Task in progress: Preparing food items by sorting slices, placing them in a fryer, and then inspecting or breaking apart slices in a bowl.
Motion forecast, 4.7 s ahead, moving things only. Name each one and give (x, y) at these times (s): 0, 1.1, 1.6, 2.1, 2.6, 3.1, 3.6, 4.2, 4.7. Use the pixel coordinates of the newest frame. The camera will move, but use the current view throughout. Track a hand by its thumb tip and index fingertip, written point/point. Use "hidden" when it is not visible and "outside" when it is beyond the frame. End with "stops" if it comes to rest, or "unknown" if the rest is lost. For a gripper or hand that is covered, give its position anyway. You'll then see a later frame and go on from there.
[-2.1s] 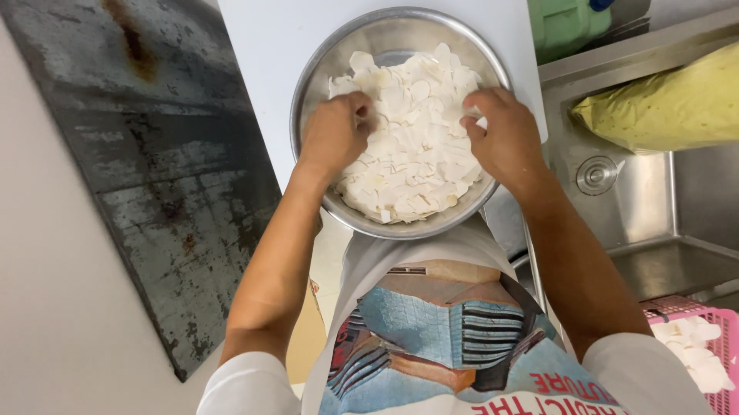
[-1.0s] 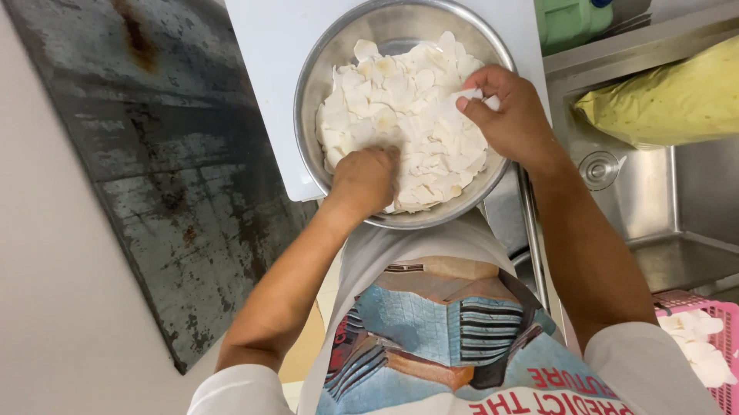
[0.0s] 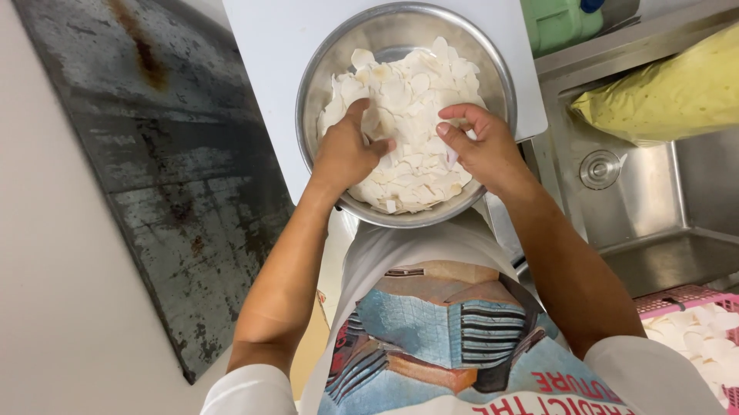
handful of white slices: (461, 130) (419, 154) (702, 265) hidden hidden hidden hidden hidden hidden
handful of white slices: hidden hidden hidden hidden hidden hidden (460, 111) (470, 81) (413, 108)
left hand: (390, 143)/(373, 113) (397, 118)/(416, 123) (363, 161)/(363, 134) (379, 159)/(377, 119) (372, 128)/(385, 84) (376, 119)/(381, 96) (394, 110)/(402, 96) (297, 143)/(287, 142) (319, 158)/(308, 148)
right hand: (441, 127)/(439, 116) (434, 106)/(400, 130) (722, 261)/(713, 246) unknown

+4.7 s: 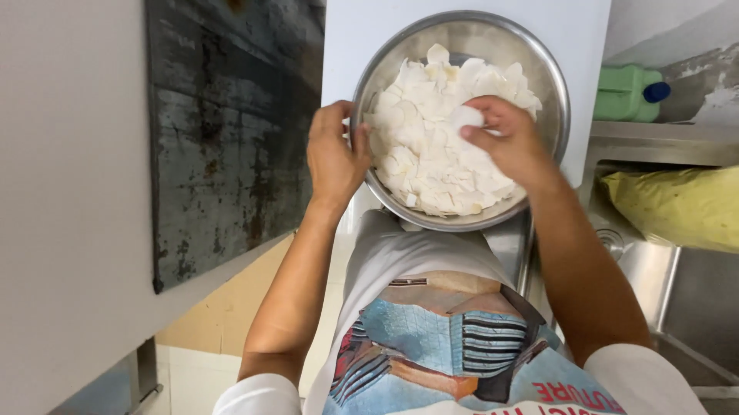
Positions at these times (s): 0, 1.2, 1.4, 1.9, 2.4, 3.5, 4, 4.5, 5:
round steel bowl of white slices: (460, 121) (443, 153) (472, 144) (473, 135) (469, 121) stops
handful of white slices: (466, 119) hidden hidden hidden hidden (527, 150) (520, 128) (529, 129) (519, 121)
left hand: (363, 130)/(357, 116) (347, 144)/(348, 156) (359, 123)/(357, 140) (356, 113)/(355, 126) (362, 108)/(362, 114) (412, 138)/(424, 110) (421, 142)/(434, 126) (421, 171)/(430, 143) (414, 159)/(428, 134)
right hand: (464, 128)/(465, 113) (572, 150)/(564, 167) (598, 132)/(580, 153) (600, 140)/(581, 156) (570, 141)/(569, 168) (511, 163)/(504, 142) (500, 136)/(498, 129) (502, 136)/(503, 130) (492, 135)/(496, 121)

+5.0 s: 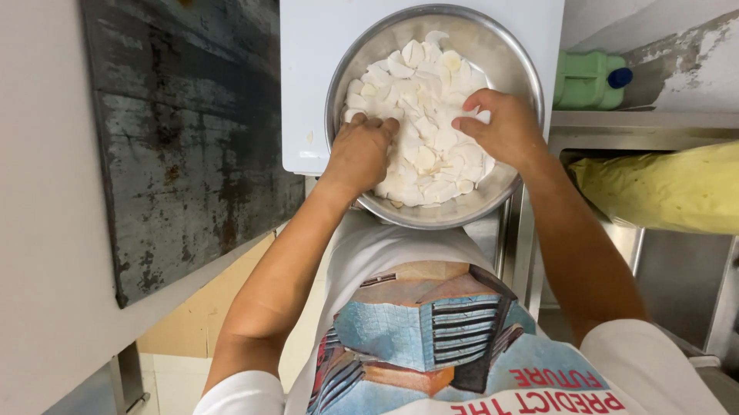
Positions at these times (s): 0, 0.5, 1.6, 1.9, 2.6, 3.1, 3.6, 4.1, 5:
handful of white slices: (480, 116) (453, 136) (457, 131) (460, 126) (437, 150) (492, 112) hidden hidden (453, 133)
left hand: (379, 158)/(393, 132) (375, 115)/(380, 113) (355, 122)/(366, 86) (383, 161)/(385, 142) (391, 156)/(392, 154) (386, 173)/(385, 170) (404, 139)/(407, 134) (414, 136)/(420, 130) (381, 125)/(384, 133)
right hand: (455, 131)/(459, 117) (449, 139)/(449, 124) (437, 130)/(444, 122) (436, 136)/(442, 127) (428, 160)/(428, 145) (482, 117)/(485, 115) (480, 136)/(482, 140) (455, 136)/(454, 138) (440, 138)/(442, 126)

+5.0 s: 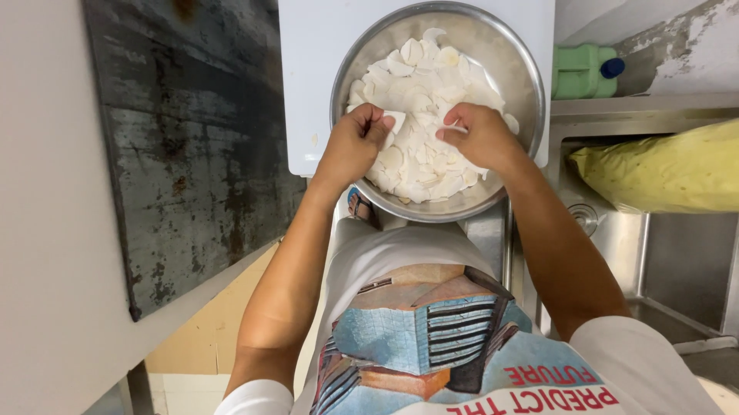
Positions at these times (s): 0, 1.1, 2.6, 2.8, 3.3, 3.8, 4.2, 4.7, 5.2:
handful of white slices: (457, 127) (478, 153) hidden hidden hidden hidden hidden hidden hidden
thin white slice: (393, 120) (441, 133) hidden hidden hidden hidden hidden hidden hidden
small stack of white slices: hidden hidden hidden hidden (469, 30) (481, 39) (466, 37) (474, 48) (470, 48)
left hand: (387, 122)/(390, 130) (435, 129)/(435, 134) (353, 105)/(356, 91) (351, 82)/(358, 70) (374, 74)/(380, 57) (409, 79)/(410, 50) (389, 46)/(395, 41) (385, 65)/(391, 52) (395, 60)/(401, 50)
right hand: (445, 133)/(446, 122) (466, 130)/(465, 122) (452, 118)/(459, 99) (429, 92)/(460, 56) (450, 46)/(457, 19) (473, 45)/(468, 34) (458, 43)/(456, 35) (465, 55)/(464, 46) (471, 50)/(471, 43)

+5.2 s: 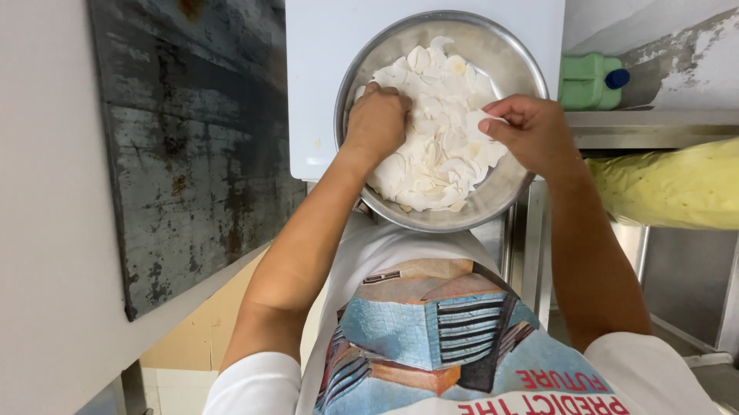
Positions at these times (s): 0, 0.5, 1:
small stack of white slices: (485, 123) (489, 115) (415, 118)
left hand: (401, 122)/(408, 110) (403, 131)/(412, 114) (413, 89)/(421, 99)
right hand: (486, 126)/(486, 118) (488, 106)/(489, 99) (444, 101)/(442, 85)

